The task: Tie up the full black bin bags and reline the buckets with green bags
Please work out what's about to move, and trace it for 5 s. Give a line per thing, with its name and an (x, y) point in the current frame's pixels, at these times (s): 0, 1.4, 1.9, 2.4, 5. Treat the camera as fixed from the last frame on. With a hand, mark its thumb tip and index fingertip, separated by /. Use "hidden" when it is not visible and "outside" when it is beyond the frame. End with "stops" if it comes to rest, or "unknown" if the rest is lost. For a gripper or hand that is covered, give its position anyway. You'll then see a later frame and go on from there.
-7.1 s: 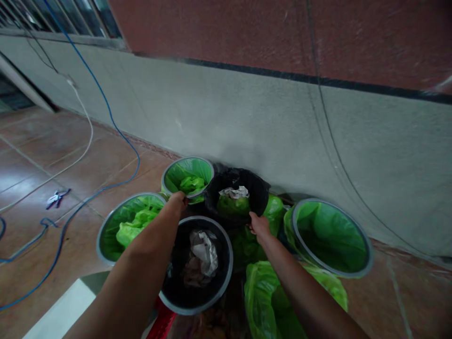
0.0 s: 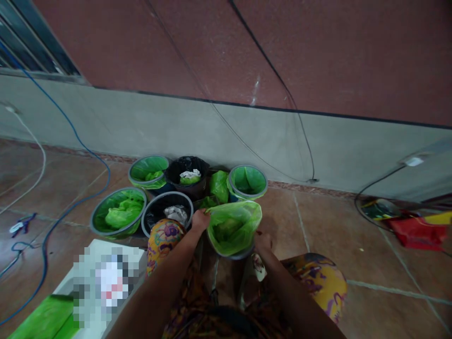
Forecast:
left hand: (208, 213)/(208, 216) (216, 252)/(220, 252) unknown

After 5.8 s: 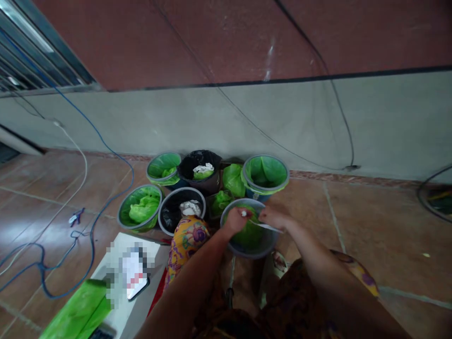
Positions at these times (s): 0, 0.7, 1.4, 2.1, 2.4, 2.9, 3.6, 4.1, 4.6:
left hand: (248, 218)/(252, 218) (247, 215)/(250, 209) (245, 210)/(244, 214) (244, 211)/(244, 215) (242, 214)/(238, 219) (247, 204)/(247, 210) (249, 207)/(248, 212) (249, 208)/(246, 211) unknown
right hand: (260, 220)/(261, 224) (250, 218)/(244, 216) (251, 201)/(249, 205) (254, 203)/(255, 208) (261, 200)/(263, 211) (253, 195)/(258, 208) (250, 211)/(246, 214) (252, 211)/(253, 216) (255, 212)/(250, 215)

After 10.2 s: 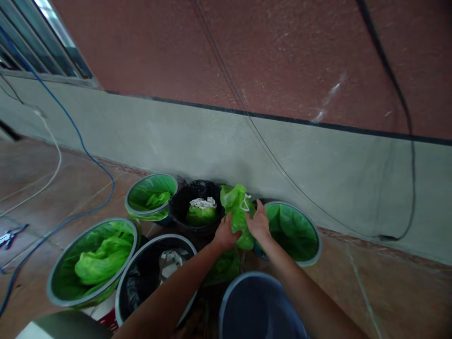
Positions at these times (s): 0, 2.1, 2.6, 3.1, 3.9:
filled green bag with white drawstring: (239, 212) (240, 202) stops
empty green bin bag: hidden (240, 229) (280, 215) (297, 230) outside
left hand: (240, 233)/(231, 214) (217, 250)/(219, 246) (219, 245)/(218, 237) (214, 235)/(217, 222) outside
right hand: (246, 213)/(254, 200) (250, 217)/(247, 219) (316, 198)/(303, 189) (361, 238)/(360, 226) unknown

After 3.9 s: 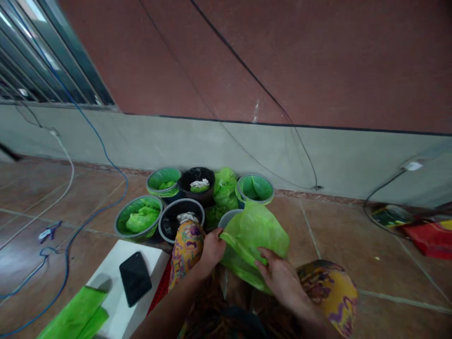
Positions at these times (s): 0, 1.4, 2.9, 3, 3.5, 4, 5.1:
empty green bin bag: (254, 243) (249, 252) (245, 242) (245, 243) (248, 249) (246, 247) (250, 246)
left hand: (220, 243)/(228, 239) (218, 236)/(225, 234) (215, 230)/(222, 221) (219, 229)/(225, 221) (222, 227)/(228, 218) (199, 221)/(203, 212) (197, 230)/(204, 216)
right hand: (255, 263)/(253, 248) (282, 249)/(278, 240) (278, 242)/(275, 244) (271, 248)/(270, 243) (267, 228)/(261, 221) (307, 239)/(306, 234) (303, 243)/(303, 240)

